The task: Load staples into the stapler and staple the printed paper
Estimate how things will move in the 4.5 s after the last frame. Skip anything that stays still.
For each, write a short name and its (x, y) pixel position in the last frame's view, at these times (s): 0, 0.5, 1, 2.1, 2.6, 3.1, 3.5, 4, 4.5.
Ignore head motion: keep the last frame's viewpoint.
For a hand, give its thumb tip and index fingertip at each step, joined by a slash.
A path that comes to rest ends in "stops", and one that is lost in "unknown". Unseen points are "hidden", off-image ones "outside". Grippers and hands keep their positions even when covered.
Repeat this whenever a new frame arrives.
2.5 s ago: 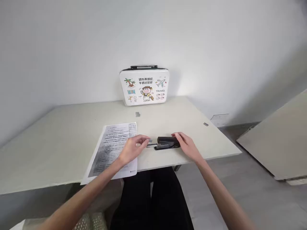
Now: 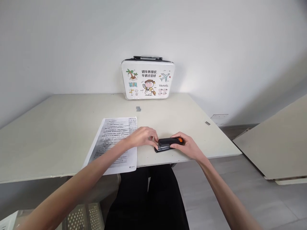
black stapler with orange button: (169, 143) (168, 143) (169, 143) (168, 144) (161, 144) (160, 144) (159, 145) (160, 146) (176, 142)
printed paper: (114, 144) (114, 144) (113, 146) (132, 155) (138, 155) (138, 155) stops
left hand: (161, 149)/(157, 145) (158, 148)/(151, 145) (118, 178)/(125, 154) (149, 155)/(152, 137) (160, 154)/(161, 135) (161, 155)/(162, 136) unknown
right hand: (170, 145)/(172, 141) (170, 145)/(172, 141) (170, 145)/(172, 142) (171, 130)/(166, 135) (155, 130)/(154, 133) (154, 131)/(152, 132) (153, 134)/(151, 134) (153, 135)/(152, 133) (151, 136)/(149, 130)

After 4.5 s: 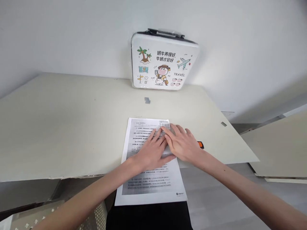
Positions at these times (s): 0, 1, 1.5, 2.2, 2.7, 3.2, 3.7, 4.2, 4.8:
black stapler with orange button: (197, 145) (211, 146) (234, 161) (200, 148) (159, 137) (160, 138) (162, 153) (169, 152) (150, 130)
printed paper: (150, 158) (149, 159) (206, 127) (208, 125) stops
silver staple strip: hidden hidden hidden hidden hidden (138, 140) (135, 145) (133, 151) hidden
left hand: (178, 156)/(174, 137) (128, 174)/(135, 151) (200, 137)/(192, 122) (155, 148)/(154, 129) (136, 140)/(133, 128) (126, 137)/(125, 130) (133, 135)/(144, 135) (131, 136)/(137, 135) (135, 144)/(137, 132)
right hand: (167, 135)/(162, 127) (214, 154)/(213, 147) (236, 168)/(237, 162) (204, 154)/(202, 145) (169, 135)/(162, 132) (175, 133)/(166, 134) (179, 154)/(167, 155) (190, 157)/(177, 156) (152, 136)/(155, 131)

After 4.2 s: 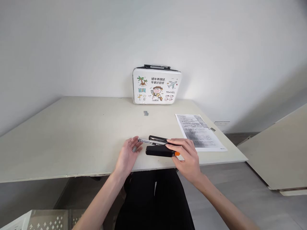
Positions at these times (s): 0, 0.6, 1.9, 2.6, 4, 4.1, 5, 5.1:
black stapler with orange button: (161, 146) (147, 133) (134, 112) stops
silver staple strip: (135, 149) hidden (165, 140) (218, 128) (219, 130) stops
left hand: (133, 139)/(138, 138) (136, 144)/(138, 136) (148, 133)/(155, 133) (135, 136)/(134, 138) (140, 131)/(138, 126) (140, 127)/(138, 122) (135, 124)/(133, 120) (135, 124)/(134, 121)
right hand: (177, 150)/(166, 147) (149, 137)/(152, 134) (164, 143)/(161, 139) (217, 129)/(218, 127) (167, 144)/(165, 146) (167, 144)/(165, 146) (202, 143)/(201, 137) (203, 145)/(202, 139)

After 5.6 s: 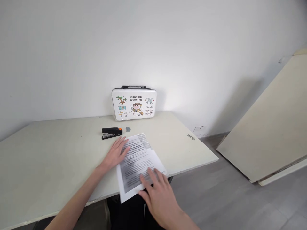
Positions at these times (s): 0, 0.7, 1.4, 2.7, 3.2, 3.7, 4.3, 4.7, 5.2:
black stapler with orange button: (112, 132) (112, 132) (116, 131) (161, 154) stops
printed paper: (138, 164) (110, 172) (116, 167) stops
silver staple strip: (128, 130) (128, 130) (128, 130) (128, 130) (128, 130) (130, 130) (139, 143) (143, 156) (143, 158)
left hand: (129, 148)/(129, 141) (120, 159)/(122, 147) (114, 131)/(112, 129) (153, 159)/(148, 159) (136, 146)/(134, 146) (131, 131)/(130, 133) (140, 143)/(140, 144) (146, 156)/(145, 156) (147, 159)/(146, 158)
right hand: (141, 191)/(140, 176) (160, 153)/(157, 153) (161, 152)/(157, 155) (169, 145)/(164, 147) stops

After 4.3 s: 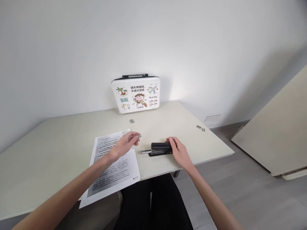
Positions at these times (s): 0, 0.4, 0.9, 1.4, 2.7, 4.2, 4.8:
black stapler with orange button: (161, 149) (161, 149) (161, 149) (161, 154) (162, 155) (154, 159) (154, 160)
printed paper: (112, 164) (112, 164) (112, 164) (112, 164) (122, 173) (127, 178) (127, 179)
silver staple strip: (140, 136) (144, 150) (144, 152) (148, 160) hidden hidden hidden
left hand: (140, 136)/(141, 137) (147, 150)/(147, 150) (148, 152)/(147, 152) (148, 165)/(148, 161) (133, 198)/(146, 181) (156, 170)/(154, 147) unknown
right hand: (171, 139)/(167, 141) (171, 139)/(167, 141) (171, 139)/(167, 141) (162, 153)/(161, 151) (162, 155)/(163, 152) (147, 147)/(148, 151) (146, 149)/(147, 149)

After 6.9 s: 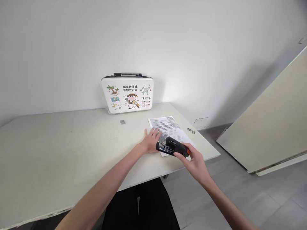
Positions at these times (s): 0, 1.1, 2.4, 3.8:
black stapler with orange button: (173, 148) (132, 153) (132, 155) (125, 153)
left hand: (163, 147)/(162, 132) (110, 165)/(110, 152) (100, 159)/(105, 153) (110, 163)/(115, 152)
right hand: (176, 152)/(178, 147) (133, 157)/(135, 151) (135, 159)/(137, 154) (128, 157)/(131, 152)

